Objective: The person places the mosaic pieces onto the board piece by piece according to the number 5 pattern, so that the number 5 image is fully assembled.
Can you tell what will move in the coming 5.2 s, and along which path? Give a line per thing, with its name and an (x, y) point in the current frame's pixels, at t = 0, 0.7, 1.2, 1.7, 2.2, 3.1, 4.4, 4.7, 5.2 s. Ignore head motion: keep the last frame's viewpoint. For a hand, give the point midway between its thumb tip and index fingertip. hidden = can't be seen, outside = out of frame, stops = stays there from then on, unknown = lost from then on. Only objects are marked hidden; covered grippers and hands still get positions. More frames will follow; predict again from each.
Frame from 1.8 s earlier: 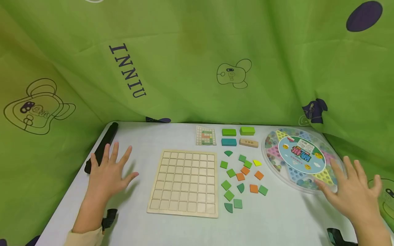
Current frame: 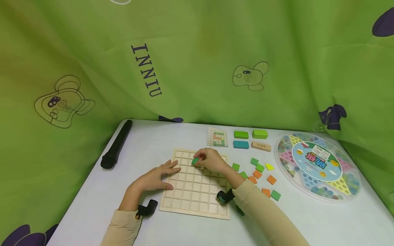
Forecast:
orange square tile: (253, 180) (253, 180) (253, 179) (253, 179) (216, 168) (191, 169) stops
orange square tile: (257, 174) (257, 174) (257, 174) (257, 174) (257, 174) (257, 174) (256, 174) (227, 174) (191, 177)
right hand: (194, 162) (191, 162) (236, 169) (254, 180) (217, 169) (192, 170) (258, 176) (228, 175) (191, 178)

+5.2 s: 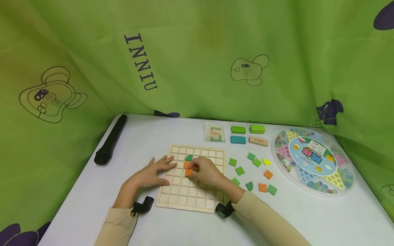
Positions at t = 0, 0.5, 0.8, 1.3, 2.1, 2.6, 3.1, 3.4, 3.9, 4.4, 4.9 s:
orange square tile: (263, 187) (263, 187) (263, 187) (263, 187) (195, 173) stops
orange square tile: (268, 174) (268, 174) (268, 174) (268, 174) (268, 174) (268, 174) (268, 174) (265, 172) (209, 174) (203, 174) (203, 175)
right hand: (188, 174) (190, 173) (224, 174) (263, 188) (195, 175) (218, 165) (269, 175) (266, 174) (210, 175) (206, 173) (228, 160)

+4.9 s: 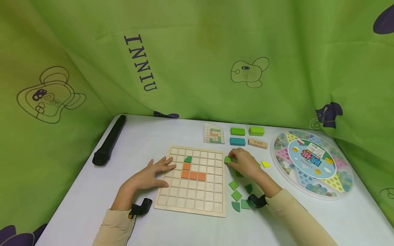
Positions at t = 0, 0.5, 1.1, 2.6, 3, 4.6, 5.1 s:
green square tile: (228, 160) (196, 161) stops
green square tile: (250, 158) (250, 158) hidden (250, 158) (232, 157) (211, 161) (211, 161)
yellow quarter-circle tile: (265, 164) (265, 164) (265, 164) (265, 164) (265, 164) (255, 164) (209, 177)
right hand: (228, 162) (195, 162) (235, 168) (250, 158) (232, 158) (253, 166) (209, 177)

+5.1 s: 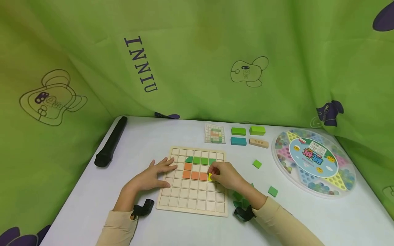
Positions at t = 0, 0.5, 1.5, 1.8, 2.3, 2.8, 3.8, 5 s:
green square tile: (257, 164) (257, 164) (217, 183) (211, 186) stops
green square tile: hidden hidden hidden hidden (235, 184) (215, 195) (211, 193) (211, 193)
dark green quarter-circle tile: (250, 188) (250, 188) (250, 188) (250, 188) (250, 188) (250, 188) (251, 186) (210, 204)
right hand: (210, 177) (213, 172) (219, 184) (213, 188) (237, 184) (217, 197) (249, 188) (208, 205)

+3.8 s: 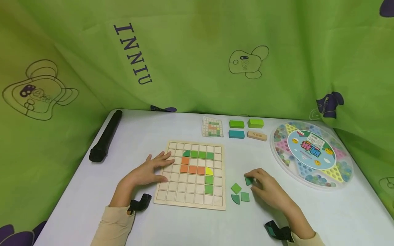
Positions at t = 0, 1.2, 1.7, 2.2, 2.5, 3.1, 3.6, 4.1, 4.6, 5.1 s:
dark green quarter-circle tile: (249, 180) (208, 199) stops
green square tile: (245, 197) (245, 197) (245, 197) (235, 194) (207, 199) (200, 198) stops
green square tile: (236, 189) (236, 189) (236, 189) (236, 189) (236, 189) (236, 189) (236, 189) (236, 188) (223, 193) (192, 197)
right hand: (247, 182) (206, 200) (230, 192) (236, 197) (210, 202) (200, 201) (199, 200) (235, 188) (222, 195) (191, 200)

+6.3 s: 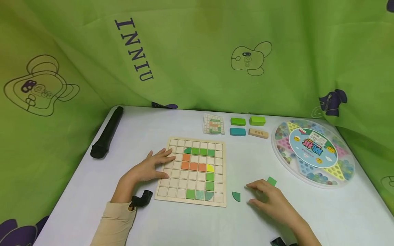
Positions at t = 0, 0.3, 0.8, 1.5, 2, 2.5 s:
dark green quarter-circle tile: (236, 196) (235, 196) (187, 195) (181, 193) stops
right hand: (247, 195) (234, 199) (188, 197) (186, 190) (259, 176) unknown

